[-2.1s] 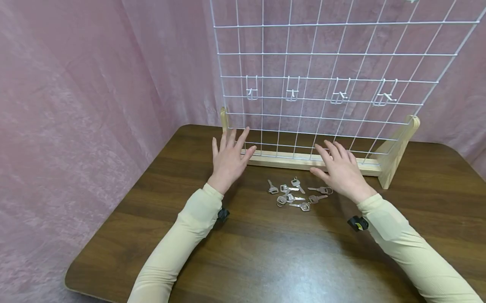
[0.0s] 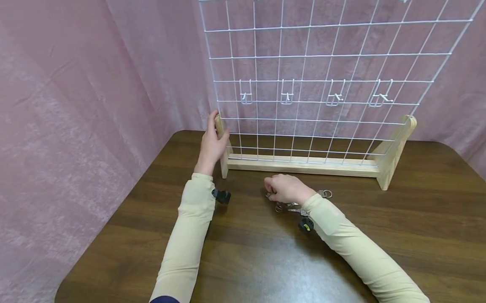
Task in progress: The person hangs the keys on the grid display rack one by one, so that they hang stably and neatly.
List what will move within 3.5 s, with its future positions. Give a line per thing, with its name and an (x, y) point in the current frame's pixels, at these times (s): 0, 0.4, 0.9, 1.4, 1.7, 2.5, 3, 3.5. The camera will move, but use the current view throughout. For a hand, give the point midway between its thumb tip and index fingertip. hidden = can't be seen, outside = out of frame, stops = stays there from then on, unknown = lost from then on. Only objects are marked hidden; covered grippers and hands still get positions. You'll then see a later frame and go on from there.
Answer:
silver key with ring: (269, 194) (268, 194) (268, 192) (269, 191) (270, 190) (276, 161) (286, 155) (288, 155)
right hand: (269, 195) (268, 195) (267, 199) (271, 195) (272, 186) (277, 152) (286, 144) (288, 143)

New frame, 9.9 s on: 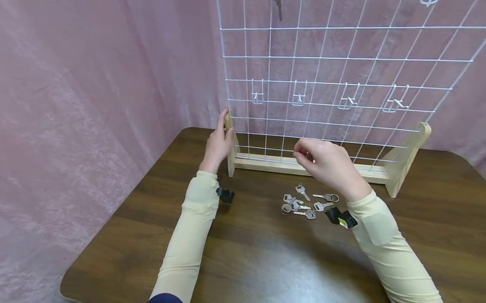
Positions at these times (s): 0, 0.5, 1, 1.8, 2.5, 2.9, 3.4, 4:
silver key with ring: (302, 191) (302, 191) (302, 191) (304, 193) (306, 192) (295, 178) (300, 164) (301, 151)
right hand: (293, 155) (289, 169) (293, 179) (293, 186) (301, 183) (296, 175) (297, 156) (301, 141)

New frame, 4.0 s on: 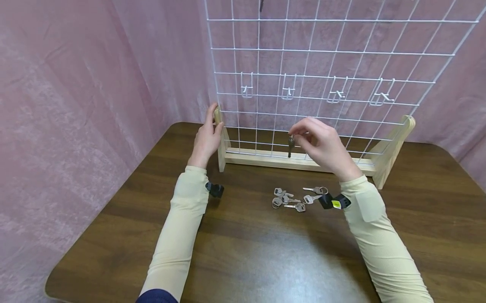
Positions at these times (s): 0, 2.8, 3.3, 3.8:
silver key with ring: (291, 146) hidden (341, 1) (341, 1)

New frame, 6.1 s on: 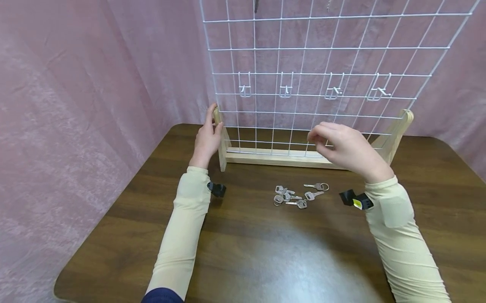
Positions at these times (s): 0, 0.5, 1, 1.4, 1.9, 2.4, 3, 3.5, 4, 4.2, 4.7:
silver key with ring: (279, 199) (279, 199) (279, 199) (279, 199) (279, 200) (276, 194) (277, 195) (278, 197) (277, 199) (278, 198) (283, 189)
right hand: (310, 142) (286, 174) (279, 194) (281, 199) (281, 198) (276, 194) (278, 190) (276, 195) (279, 194) (279, 195) (277, 185)

